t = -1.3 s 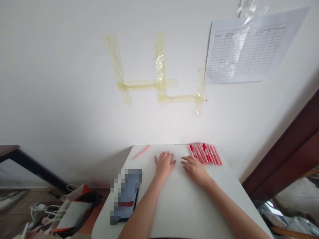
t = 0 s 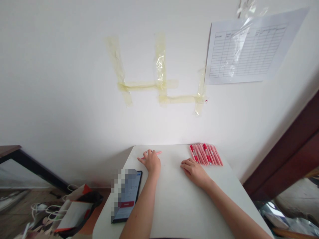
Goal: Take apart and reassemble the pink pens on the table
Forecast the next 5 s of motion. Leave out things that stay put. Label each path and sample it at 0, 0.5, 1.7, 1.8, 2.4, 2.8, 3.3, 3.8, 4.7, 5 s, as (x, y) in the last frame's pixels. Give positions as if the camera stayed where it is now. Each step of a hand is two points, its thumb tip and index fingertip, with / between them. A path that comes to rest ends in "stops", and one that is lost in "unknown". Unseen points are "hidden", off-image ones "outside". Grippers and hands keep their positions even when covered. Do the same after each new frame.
pink pen barrel: (157, 153) (175, 159) (185, 161) stops
left hand: (154, 156)/(156, 154) (173, 160)/(174, 160) (180, 164)/(179, 162) (180, 164)/(180, 162) (179, 161)/(180, 162) stops
right hand: (184, 168)/(180, 168) (189, 162)/(185, 157) (191, 161)/(189, 160) (191, 161)/(190, 162) (191, 161)/(190, 163) (192, 160)/(190, 161) (191, 160)/(192, 162) (191, 161)/(191, 156) (190, 161)/(190, 158) (192, 160)/(191, 162)

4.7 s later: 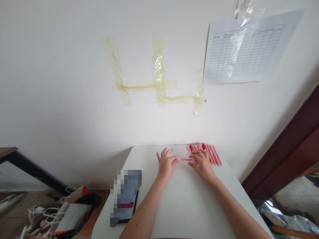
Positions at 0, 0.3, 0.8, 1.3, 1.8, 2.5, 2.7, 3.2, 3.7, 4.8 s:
pink pen barrel: (185, 159) (185, 160) (185, 160) (186, 160) (185, 160) (188, 157) (189, 157) (191, 155) (192, 154) (189, 160)
right hand: (190, 161)/(190, 157) (191, 160)/(191, 162) (191, 160)/(190, 161) (192, 160)/(192, 162) (192, 160)/(191, 161) (194, 158)/(192, 156) (196, 157)/(194, 155) (198, 156)/(196, 155) (197, 155)/(197, 154) (190, 160)/(195, 164)

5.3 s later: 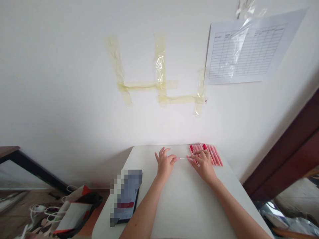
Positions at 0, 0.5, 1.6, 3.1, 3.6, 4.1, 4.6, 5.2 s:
thin white pen refill: (182, 158) (183, 158) (184, 157) (181, 155) (181, 155) (184, 159) (185, 158) (189, 155)
right hand: (191, 160)/(190, 157) (193, 159)/(192, 158) (195, 158)/(193, 156) (190, 163)/(191, 164) (190, 163)/(191, 164) (191, 160)/(189, 156) (192, 159)/(191, 159) (198, 157)/(197, 156)

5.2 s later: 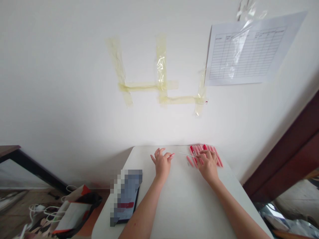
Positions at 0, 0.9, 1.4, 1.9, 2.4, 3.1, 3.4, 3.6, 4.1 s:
pink pen cap: (171, 155) (173, 156) (172, 156) (173, 156) (180, 163) (179, 161) stops
left hand: (171, 157)/(172, 156) (173, 157)/(173, 156) (173, 157)/(173, 157) (173, 158)/(174, 157) (181, 166)/(180, 164) (176, 163)/(176, 161) (177, 163)/(177, 160) (178, 161)/(177, 159) (178, 158)/(178, 156)
right hand: (198, 157)/(197, 157) (191, 166)/(190, 168) (190, 166)/(189, 167) (188, 165)/(190, 165) (186, 165)/(184, 161) (190, 162)/(188, 159) (190, 162)/(188, 161) (190, 162)/(187, 159) (188, 164)/(186, 162)

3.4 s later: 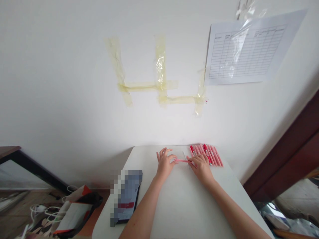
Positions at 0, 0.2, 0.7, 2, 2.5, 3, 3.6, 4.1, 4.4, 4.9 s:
pink pen cap: (179, 161) (179, 159) (180, 159) (178, 158) (177, 158) (177, 158) (174, 158) (174, 162) (174, 160) (174, 156)
left hand: (177, 162)/(177, 159) (178, 161)/(178, 158) (178, 158)/(178, 156) (174, 155)/(174, 155) (172, 154)/(173, 154) (172, 154)/(172, 155) (168, 155)/(169, 155) (169, 156)/(167, 161) (169, 157)/(167, 158) (173, 157)/(168, 161)

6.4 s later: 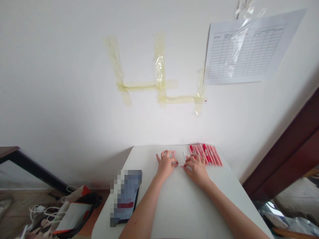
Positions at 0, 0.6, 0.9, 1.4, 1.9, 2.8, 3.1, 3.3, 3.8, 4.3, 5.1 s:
left hand: (177, 165)/(178, 165) (175, 164)/(178, 164) (175, 164)/(178, 164) (175, 164)/(178, 162) (175, 163)/(178, 160) (181, 155)/(185, 152) (184, 154)/(186, 154) (182, 154)/(185, 154) (179, 154)/(182, 156) (171, 151)/(173, 152) (168, 158)/(170, 159)
right hand: (184, 166)/(185, 167) (184, 166)/(185, 166) (184, 167)/(185, 166) (185, 164)/(187, 163) (191, 162)/(190, 163) (190, 163)/(190, 163) (190, 163)/(189, 164) (190, 163)/(190, 164) (191, 162)/(190, 164) (190, 164)/(190, 165) (193, 158)/(192, 159)

